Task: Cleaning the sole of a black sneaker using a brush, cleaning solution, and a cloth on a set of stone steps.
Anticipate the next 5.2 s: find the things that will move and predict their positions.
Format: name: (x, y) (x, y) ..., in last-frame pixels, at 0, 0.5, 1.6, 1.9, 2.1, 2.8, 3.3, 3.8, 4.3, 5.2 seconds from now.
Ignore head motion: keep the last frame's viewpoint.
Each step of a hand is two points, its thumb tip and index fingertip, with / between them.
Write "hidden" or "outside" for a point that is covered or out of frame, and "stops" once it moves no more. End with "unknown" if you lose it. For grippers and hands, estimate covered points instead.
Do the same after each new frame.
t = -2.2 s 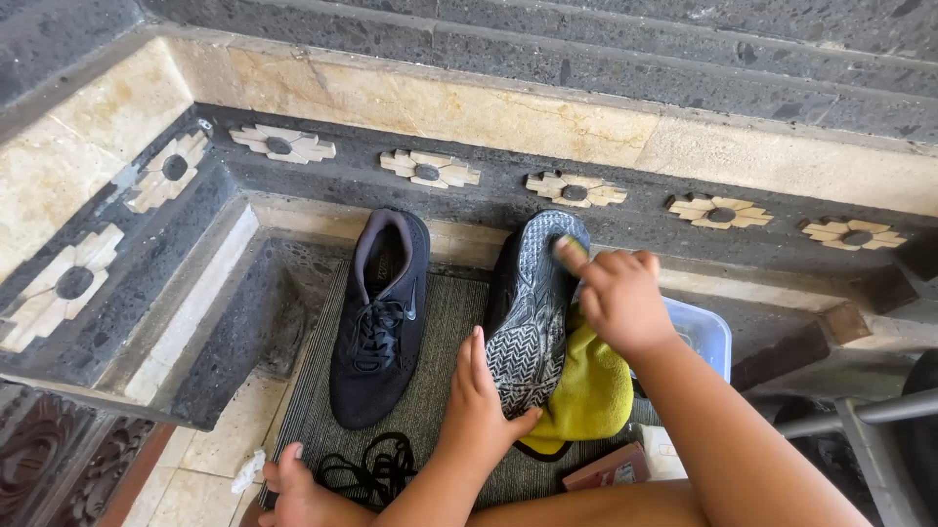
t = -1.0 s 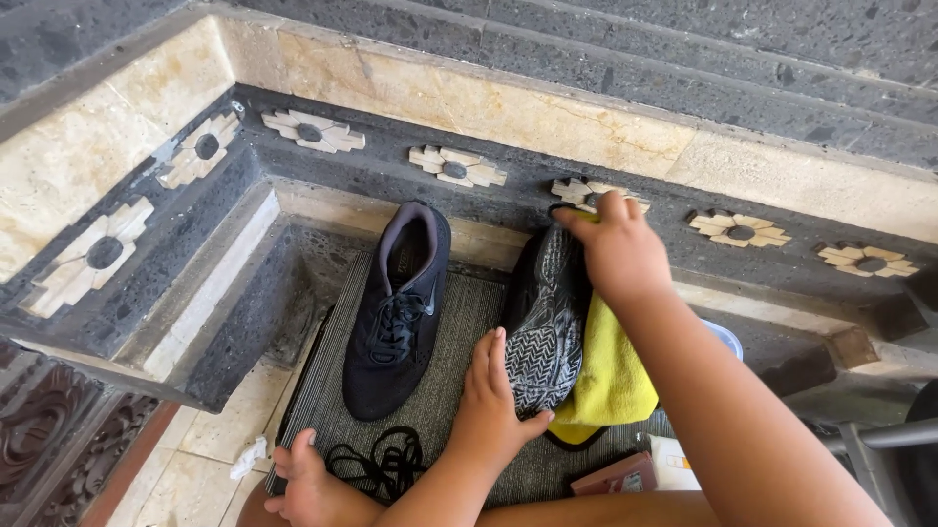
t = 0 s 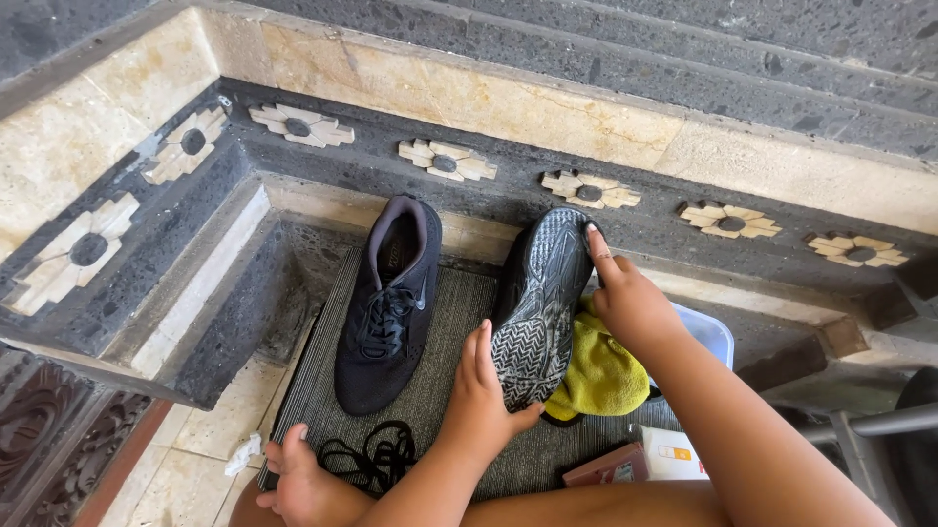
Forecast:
black sneaker: (542, 307) (541, 308) (542, 307) (543, 307) (544, 304) (543, 279) (545, 262) (543, 267) (544, 266) (543, 259)
yellow and gray cloth: (599, 372) (595, 390) (589, 399) (599, 390) (599, 390) (605, 388) (577, 390) (592, 383) (586, 391) (578, 398)
left hand: (543, 405)/(485, 325) (542, 404)/(482, 325) (541, 403)/(482, 324) (541, 401)/(488, 324) (557, 408)/(511, 331) (550, 373)/(511, 331) (541, 351)/(487, 291) (544, 364)/(470, 302) stops
right hand: (603, 292)/(592, 229) (578, 334)/(579, 260) (576, 328)/(578, 260) (586, 307)/(595, 242) (588, 311)/(596, 243) (593, 306)/(591, 230) (581, 371)/(557, 301) (598, 316)/(559, 260) (583, 336)/(548, 289) (577, 341)/(543, 280)

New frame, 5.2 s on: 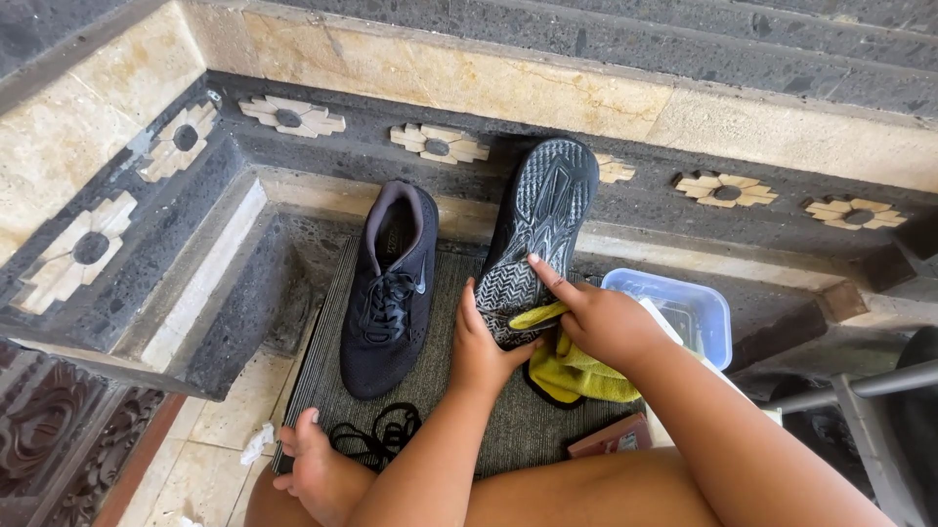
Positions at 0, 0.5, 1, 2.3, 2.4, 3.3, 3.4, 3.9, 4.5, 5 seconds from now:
black sneaker: (536, 239) (540, 240) (545, 237) (555, 244) (551, 244) (530, 254) (537, 260) (562, 264) (531, 256) (532, 258)
yellow and gray cloth: (575, 372) (567, 377) (550, 391) (585, 362) (579, 364) (577, 369) (579, 372) (595, 375) (584, 372) (583, 377)
left hand: (538, 344)/(467, 280) (537, 351)/(471, 278) (514, 349)/(475, 276) (519, 356)/(477, 280) (523, 356)/(472, 280) (495, 307)/(481, 297) (502, 313)/(492, 310) (553, 351)/(530, 308) (514, 324)/(504, 307) (513, 325)/(507, 310)
right hand: (572, 317)/(536, 259) (549, 326)/(516, 271) (516, 362)/(487, 310) (590, 291)/(567, 248) (578, 294)/(562, 250) (576, 279)/(561, 249) (582, 277)/(564, 250) (627, 261)/(605, 233) (594, 306)/(565, 256) (595, 328)/(559, 275)

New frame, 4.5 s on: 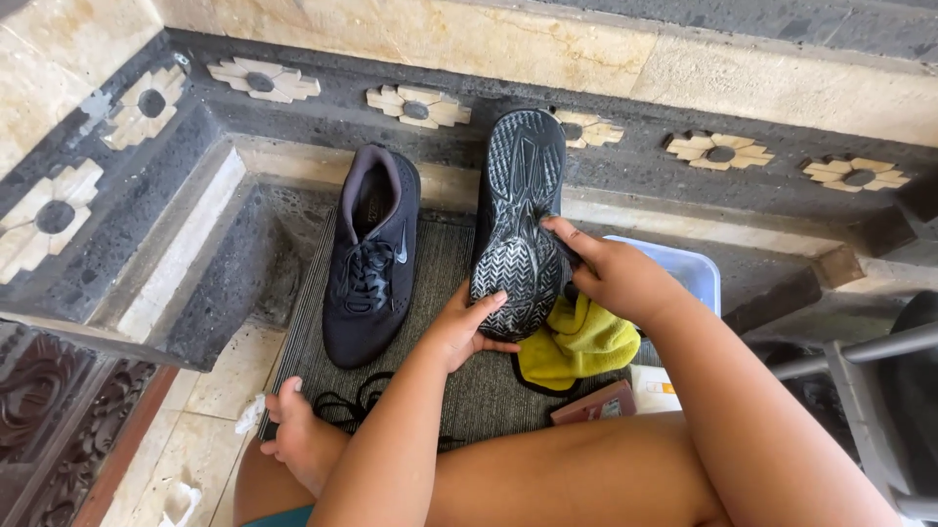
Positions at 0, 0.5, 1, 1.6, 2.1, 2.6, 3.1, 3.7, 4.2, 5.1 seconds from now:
black sneaker: (520, 224) (521, 226) (521, 224) (516, 222) (518, 222) (518, 224) (518, 214) (521, 220) (526, 222) (492, 255)
yellow and gray cloth: (576, 341) (576, 346) (552, 359) (562, 361) (570, 344) (583, 336) (550, 347) (523, 371) stops
left hand: (504, 293)/(495, 276) (502, 294)/(497, 280) (491, 289)/(492, 282) (492, 282)/(496, 275) (490, 283)/(494, 279) (490, 284)/(494, 280) (488, 287)/(494, 284) (496, 281)/(493, 271) (510, 294)/(480, 261) (478, 316)/(465, 278)
right hand: (583, 274)/(554, 223) (586, 297)/(550, 243) (579, 344)/(511, 323) (561, 332)/(516, 334) (588, 285)/(534, 277) (618, 262)/(578, 231) (543, 303)/(502, 249) (582, 246)/(544, 228) (589, 296)/(551, 278) (697, 307)/(656, 286)

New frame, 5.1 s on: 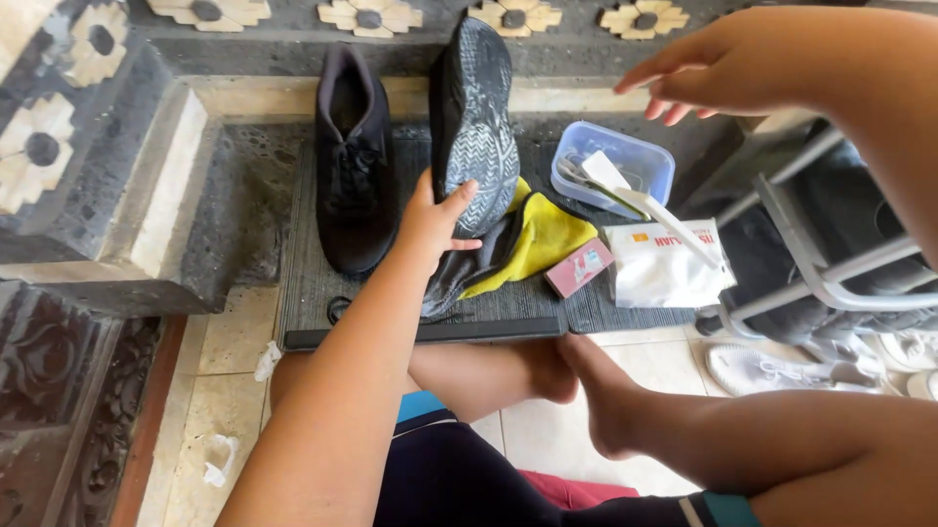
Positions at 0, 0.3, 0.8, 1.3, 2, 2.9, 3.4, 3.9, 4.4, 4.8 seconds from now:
black sneaker: (473, 129) (475, 133) (477, 132) (464, 138) (467, 130) (477, 114) (474, 115) (454, 110) (421, 106) (430, 112)
yellow and gray cloth: (520, 244) (520, 244) (520, 244) (520, 244) (520, 244) (520, 244) (520, 244) (520, 244) (520, 244) (482, 244)
pink rectangular shoe brush: (579, 268) (579, 268) (579, 268) (579, 268) (579, 268) (586, 303) (588, 294) (544, 203) (494, 155) (446, 169)
clear blue plastic container: (613, 171) (613, 171) (603, 184) (587, 168) (601, 151) stops
left hand: (473, 182)/(451, 164) (475, 185)/(450, 170) (478, 187)/(441, 179) (462, 202)/(435, 190) (448, 198)/(424, 185) (467, 192)/(444, 175) (457, 191)/(438, 175) (424, 181)/(411, 165) (385, 175)/(382, 160) (397, 184)/(391, 167)
right hand: (655, 85)/(620, 94) (627, 121)/(592, 125) (603, 132)/(604, 117) (611, 138)/(592, 117) (589, 174)/(583, 164) (595, 286)/(578, 291) (613, 277)/(582, 276) (566, 175)/(545, 196) (526, 141)/(506, 160) (489, 295)/(451, 275)

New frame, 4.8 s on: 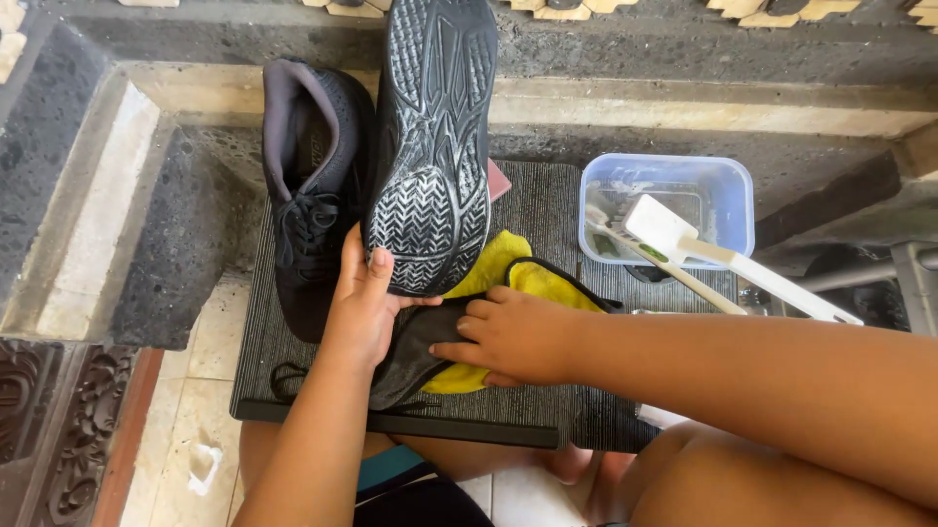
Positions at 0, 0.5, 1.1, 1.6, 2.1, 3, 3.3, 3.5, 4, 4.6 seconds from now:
black sneaker: (431, 143) (443, 138) (477, 170) (534, 248) (535, 277) (542, 247) stops
yellow and gray cloth: (491, 305) (525, 336) (635, 367) (799, 418) outside (666, 465) (690, 454) (707, 450) (725, 454) (624, 460)
left hand: (376, 246)/(376, 214) (393, 247)/(393, 219) (440, 279)/(439, 247) (481, 347)/(474, 291) (486, 376)/(482, 321) (490, 329)/(493, 303) (498, 325)/(503, 298) (500, 324)/(503, 298) (507, 334)/(505, 295) (508, 331)/(504, 295)
right hand: (487, 378)/(444, 347) (517, 296)/(481, 286) (667, 351)/(610, 342) (916, 452)/(885, 368) (864, 453)/(834, 417) (620, 343)/(618, 319) (618, 383)/(605, 354) (614, 404)/(597, 372) (621, 442)/(601, 421) (607, 388)/(588, 354)

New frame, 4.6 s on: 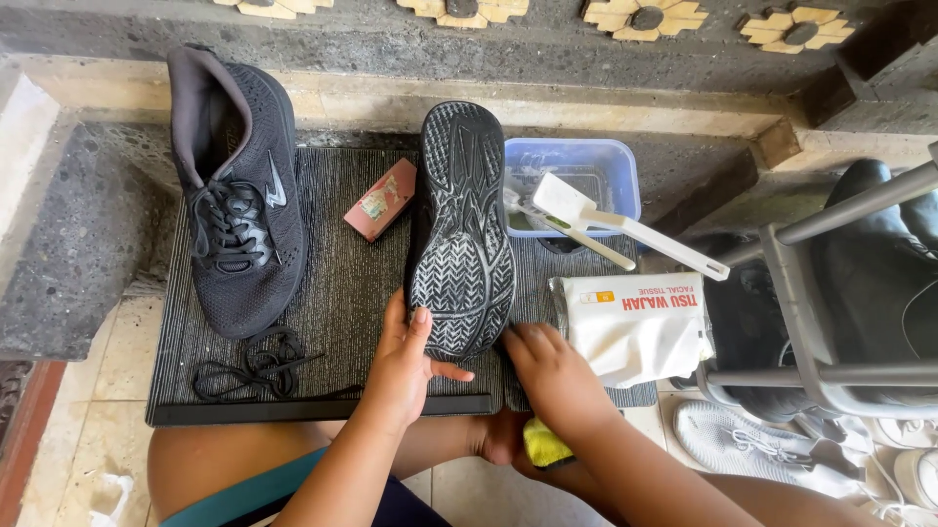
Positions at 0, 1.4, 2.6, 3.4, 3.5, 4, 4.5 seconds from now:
black sneaker: (460, 230) (465, 228) (343, 182) (407, 206) (404, 187) (409, 206) (412, 197)
yellow and gray cloth: (545, 432) (527, 448) (508, 178) (572, 238) (516, 234) (493, 279) (488, 273)
left hand: (423, 308)/(424, 279) (426, 305)/(431, 280) (273, 343)/(301, 237) (285, 332)/(353, 247) (296, 299)/(341, 224) (335, 270)/(352, 248) (344, 256)/(353, 239)
right hand: (526, 364)/(507, 332) (523, 439)/(514, 423) outside/(510, 20) (553, 114)/(499, 13) (520, 151)/(461, 89) (460, 245)/(398, 205) (446, 232)/(387, 205)

